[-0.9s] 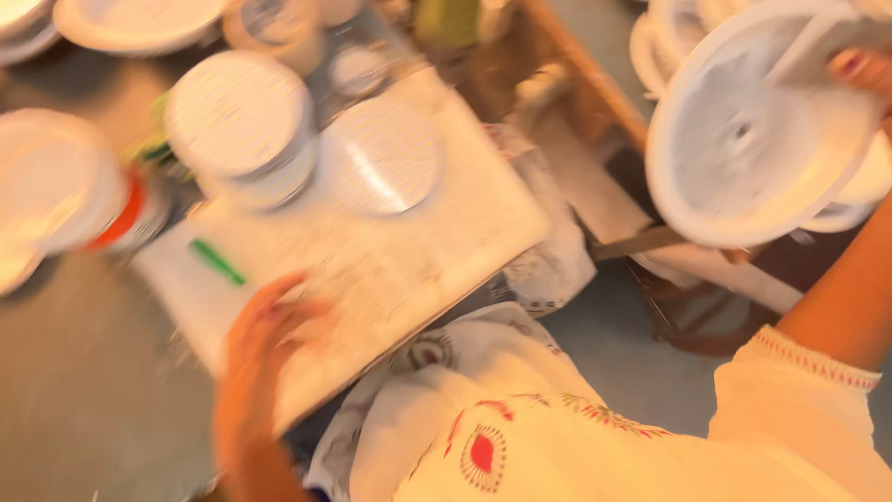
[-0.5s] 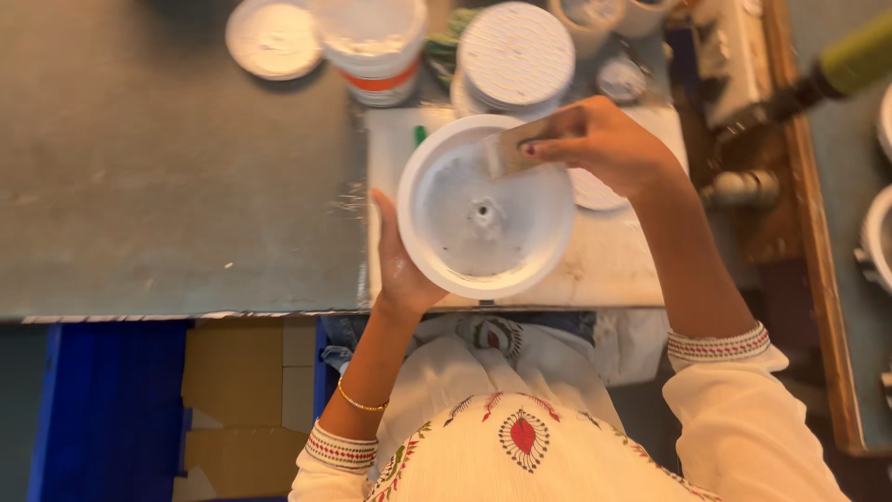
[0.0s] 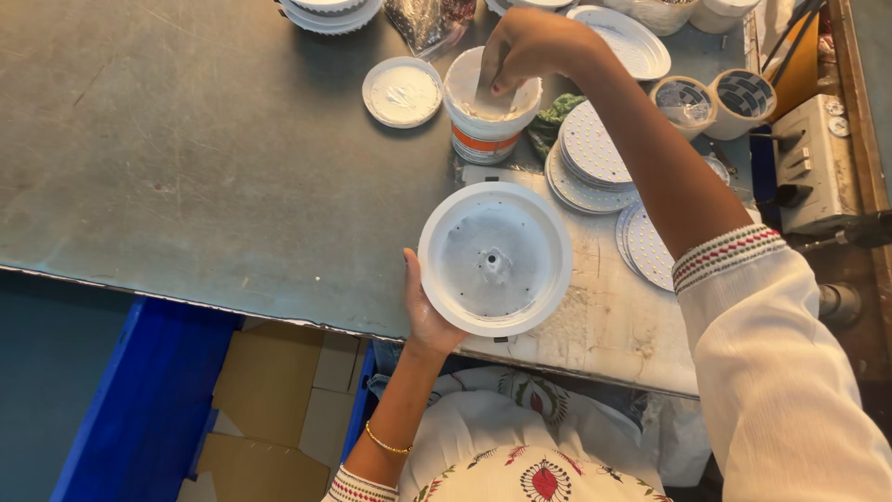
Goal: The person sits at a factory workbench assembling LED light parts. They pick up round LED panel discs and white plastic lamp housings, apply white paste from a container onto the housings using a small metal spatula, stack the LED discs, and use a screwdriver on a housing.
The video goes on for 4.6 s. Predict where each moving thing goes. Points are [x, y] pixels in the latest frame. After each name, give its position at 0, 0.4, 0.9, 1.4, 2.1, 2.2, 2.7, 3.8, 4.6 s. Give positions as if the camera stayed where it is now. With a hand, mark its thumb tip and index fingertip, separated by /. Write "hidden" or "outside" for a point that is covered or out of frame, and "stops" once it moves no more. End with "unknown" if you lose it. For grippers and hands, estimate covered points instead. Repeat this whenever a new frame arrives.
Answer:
round white plastic lamp housing: [495, 259] [495, 254] [494, 253] [492, 255] [487, 254] [489, 252] [522, 251] [547, 275] [565, 265]
small flat metal spatula: [493, 86] [498, 95] [490, 80] [489, 83] [499, 66] [501, 70] [563, 219] [587, 262] hidden
left hand: [405, 250]/[464, 228] [410, 247]/[462, 225] [411, 247]/[463, 226] [409, 249]/[459, 227] [403, 252]/[457, 226] [399, 250]/[458, 222] [451, 242]/[495, 225] [528, 236]/[510, 224] [564, 226]/[545, 199]
right hand: [503, 91]/[486, 76] [504, 105]/[489, 95] [499, 98]/[476, 51] [486, 94]/[488, 48] [504, 67]/[507, 53] [511, 71]/[511, 58] [575, 242]/[564, 204] [594, 261]/[591, 252] [567, 287]/[563, 257]

